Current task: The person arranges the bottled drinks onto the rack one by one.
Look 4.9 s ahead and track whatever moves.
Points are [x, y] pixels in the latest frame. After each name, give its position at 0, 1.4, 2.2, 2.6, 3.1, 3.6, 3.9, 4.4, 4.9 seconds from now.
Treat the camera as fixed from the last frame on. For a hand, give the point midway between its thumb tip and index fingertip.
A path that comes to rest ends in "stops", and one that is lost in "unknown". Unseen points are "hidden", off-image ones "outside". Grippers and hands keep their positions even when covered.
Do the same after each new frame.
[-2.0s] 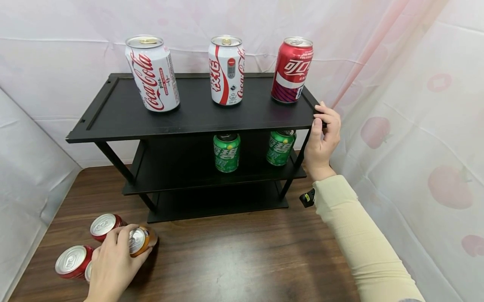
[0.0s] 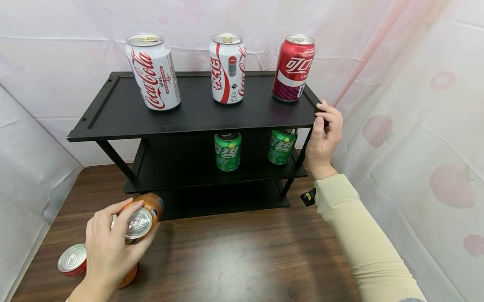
orange Fanta can: [144, 217] [155, 175] [159, 161] [164, 159] [168, 156] [170, 156] [169, 156] [167, 155] [165, 156]
left hand: [143, 215] [153, 171] [163, 158] [168, 153] [168, 149] [168, 146] [166, 146] [162, 153] [158, 163]

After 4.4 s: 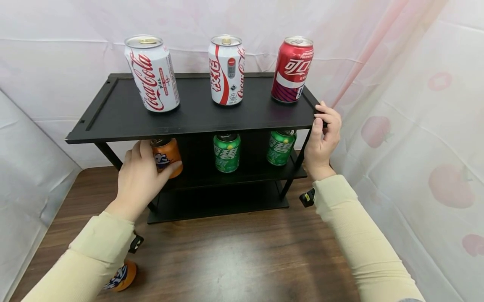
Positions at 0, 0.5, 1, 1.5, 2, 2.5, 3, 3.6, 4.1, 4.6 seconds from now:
left hand: [161, 154] [158, 165] [150, 186] [152, 199] [154, 209] [152, 220] [149, 230] [141, 245] [140, 252] [135, 257]

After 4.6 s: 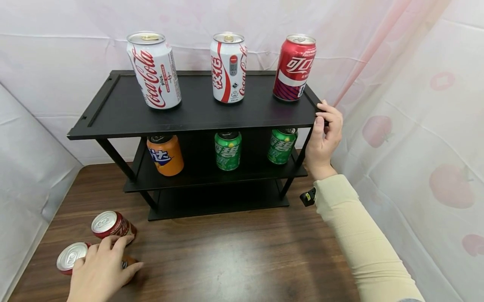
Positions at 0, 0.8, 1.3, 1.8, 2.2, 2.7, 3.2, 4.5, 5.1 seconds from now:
orange Fanta can: [125, 267] [122, 269] [122, 269] [129, 262] [139, 253] [148, 240] [157, 228] [167, 207] [174, 200]
left hand: [136, 253] [118, 263] [117, 265] [123, 265] [135, 255] [144, 245] [153, 231] [169, 212] [180, 204]

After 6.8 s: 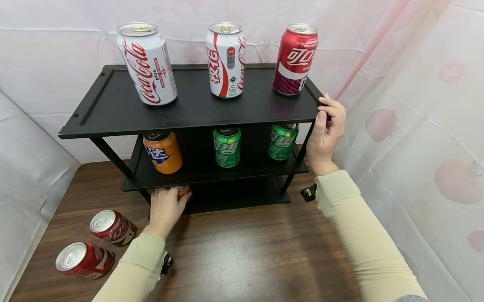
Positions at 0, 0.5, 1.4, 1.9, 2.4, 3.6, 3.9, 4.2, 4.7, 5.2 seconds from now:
left hand: [184, 186] [184, 187] [184, 185] [184, 185] [181, 183] [184, 187] [184, 191] [179, 195] [170, 199] [156, 200]

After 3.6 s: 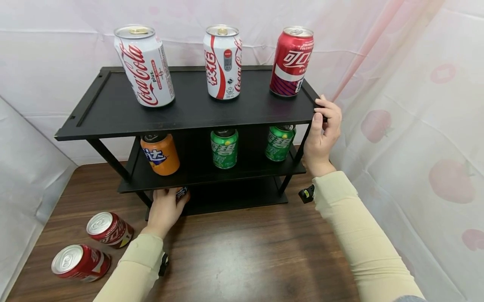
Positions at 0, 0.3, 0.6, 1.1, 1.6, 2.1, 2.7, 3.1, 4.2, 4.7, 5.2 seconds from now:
dark red cola can with cream band: [110, 230] [110, 230] [110, 230] [110, 230] [110, 230] [110, 230] [110, 230] [110, 230] [121, 229] stops
left hand: [181, 188] [182, 193] [177, 196] [168, 200] [154, 201] [132, 207] [114, 211] [112, 216] [114, 227] [117, 228] [116, 231]

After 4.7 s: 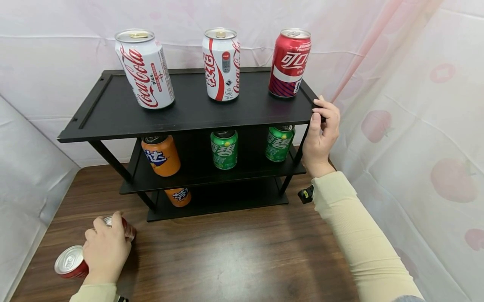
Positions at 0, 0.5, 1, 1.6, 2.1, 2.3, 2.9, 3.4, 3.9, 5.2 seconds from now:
dark red cola can with cream band: [121, 227] [124, 228] [125, 233] [127, 235] [126, 236] [127, 236] [134, 233] [138, 233] [146, 232] [168, 226]
left hand: [119, 228] [118, 232] [122, 238] [125, 236] [126, 236] [126, 235] [129, 228] [137, 228] [146, 225] [175, 218]

